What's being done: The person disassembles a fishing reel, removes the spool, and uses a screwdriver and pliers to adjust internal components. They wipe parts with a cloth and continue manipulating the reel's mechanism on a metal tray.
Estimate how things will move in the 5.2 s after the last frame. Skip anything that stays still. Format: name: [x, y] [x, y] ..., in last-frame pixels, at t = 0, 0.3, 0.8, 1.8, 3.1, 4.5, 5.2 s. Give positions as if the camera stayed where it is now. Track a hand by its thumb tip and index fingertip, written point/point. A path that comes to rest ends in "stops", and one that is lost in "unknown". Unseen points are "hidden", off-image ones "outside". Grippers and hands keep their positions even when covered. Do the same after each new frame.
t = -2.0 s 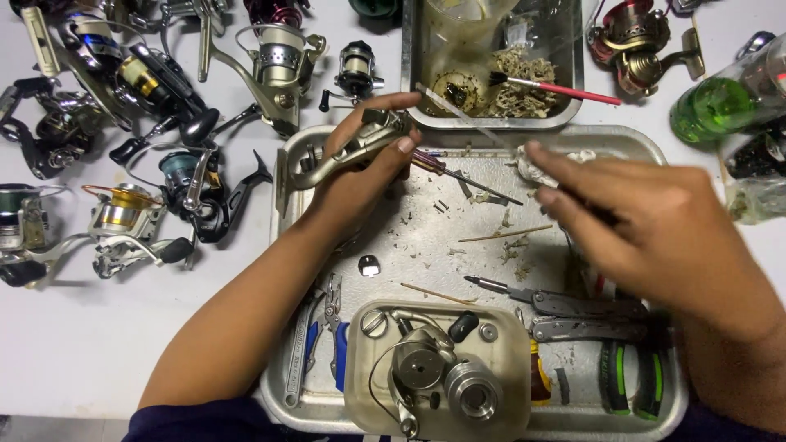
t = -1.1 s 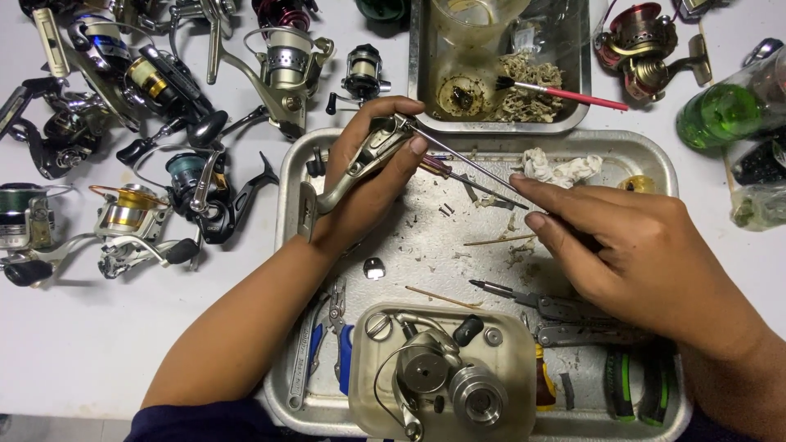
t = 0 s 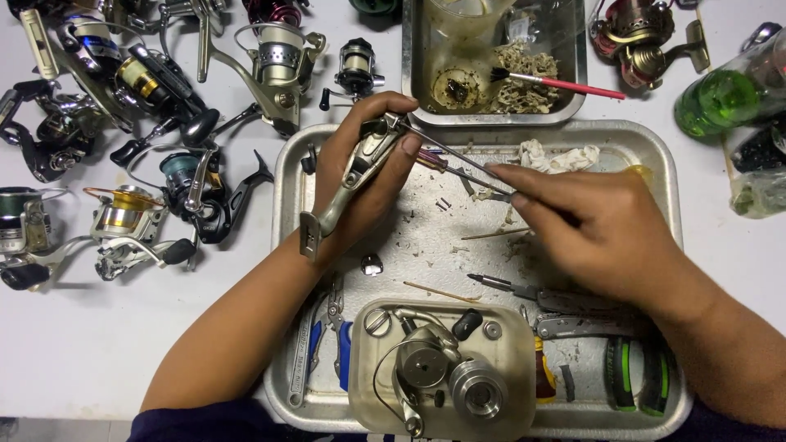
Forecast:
silver fishing reel body: [371, 152] [372, 156] [377, 159] [384, 166] [363, 154] stops
long red-handled screwdriver: [484, 169] [488, 171] [491, 169] [491, 177] [498, 154] [504, 151] [505, 145]
left hand: [416, 141]/[414, 106] [417, 146]/[416, 109] [420, 147]/[419, 111] [425, 150]/[428, 113] [404, 136]/[395, 97] stops
right hand: [527, 202]/[491, 173] [523, 202]/[497, 170] [527, 199]/[503, 173] [527, 212]/[493, 171] [543, 192]/[530, 157] [564, 174]/[554, 175] [557, 169]/[567, 153]

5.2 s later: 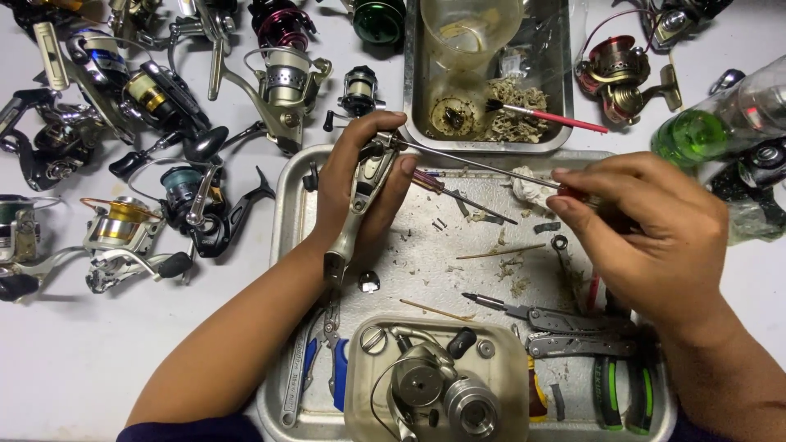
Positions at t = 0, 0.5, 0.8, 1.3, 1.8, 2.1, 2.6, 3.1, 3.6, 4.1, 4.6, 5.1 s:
silver fishing reel body: [371, 172] [372, 172] [371, 173] [372, 174] [378, 179] [381, 190] [406, 202] [421, 198] [424, 200] [436, 209] [372, 157] [359, 136]
long red-handled screwdriver: [504, 172] [507, 171] [506, 177] [505, 174] [507, 179] [508, 183] [512, 204] [521, 198] [535, 186] [510, 173] hidden hidden
tiny screw: hidden hidden hidden hidden hidden hidden hidden hidden hidden [461, 184] [458, 216] [447, 223]
left hand: [407, 161]/[400, 121] [407, 161]/[398, 120] [407, 161]/[400, 122] [408, 160]/[400, 121] [413, 162]/[407, 127] [424, 175]/[408, 135] [447, 194]/[442, 150] [452, 202]/[451, 150] [458, 208]/[459, 152] [461, 218]/[466, 158] [411, 152]/[394, 102] [392, 142]/[383, 97]
right hand: [551, 196]/[560, 182] [553, 200]/[563, 176] [552, 203]/[551, 188] [550, 202]/[555, 182] [550, 206]/[560, 192] [552, 212]/[542, 190] [540, 217]/[539, 220] [531, 214]/[525, 201] [530, 197]/[522, 182] [471, 189]/[462, 179] [464, 213]/[458, 208] [519, 180]/[502, 141]

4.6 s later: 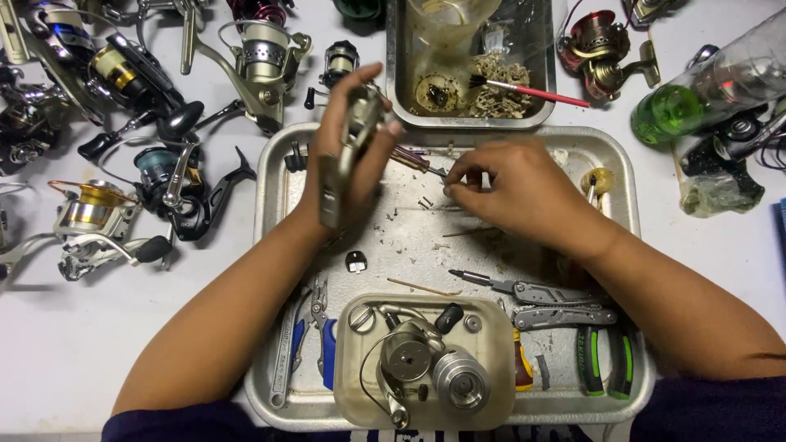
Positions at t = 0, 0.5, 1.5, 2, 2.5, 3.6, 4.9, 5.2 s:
silver fishing reel body: [357, 129] [343, 108] [365, 116] [410, 172] [440, 226] [471, 190] stops
reel side cover plate: hidden [356, 94] [372, 117] [417, 173] [458, 235] [490, 198] stops
left hand: [397, 123]/[378, 71] [377, 113]/[367, 67] [356, 110]/[373, 76] [397, 162]/[436, 130] [415, 236]/[445, 208] [463, 225]/[476, 149] [452, 227]/[469, 167] [455, 228]/[471, 167]
right hand: [451, 187]/[445, 183] [506, 150]/[488, 112] [514, 257]/[514, 254] [484, 223]/[468, 185] [459, 263]/[438, 199] [476, 235]/[477, 162] [488, 223]/[494, 171] [489, 218]/[492, 167]

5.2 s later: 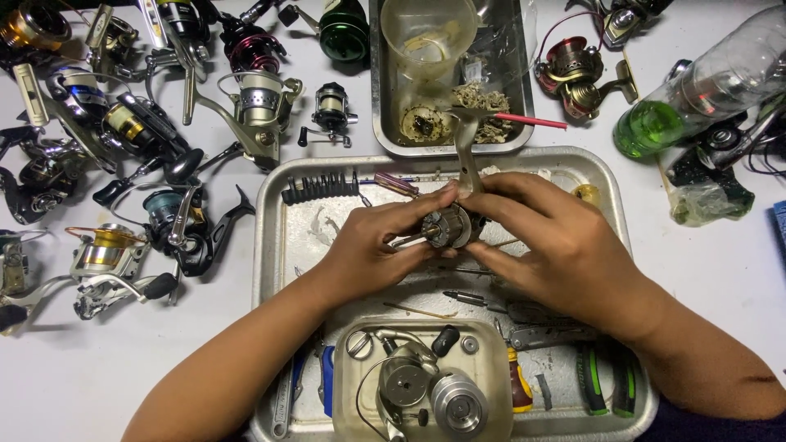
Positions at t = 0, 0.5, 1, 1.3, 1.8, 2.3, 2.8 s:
silver fishing reel body: [452, 221] [453, 226] [448, 222] [450, 225] [454, 234] [447, 206] [429, 176]
reel side cover plate: [472, 225] [472, 230] [468, 225] [466, 234] [470, 239] [497, 214] [499, 192]
left hand: [442, 253]/[450, 196] [431, 253]/[444, 206] [429, 250]/[437, 202] [431, 249]/[443, 213] [434, 258]/[444, 220] [431, 246]/[425, 196] [415, 209]/[415, 156]
right hand: [470, 243]/[467, 195] [470, 247]/[483, 197] [468, 242]/[473, 198] [468, 246]/[464, 211] [473, 255]/[471, 210] [490, 253]/[496, 181] [512, 231]/[495, 161]

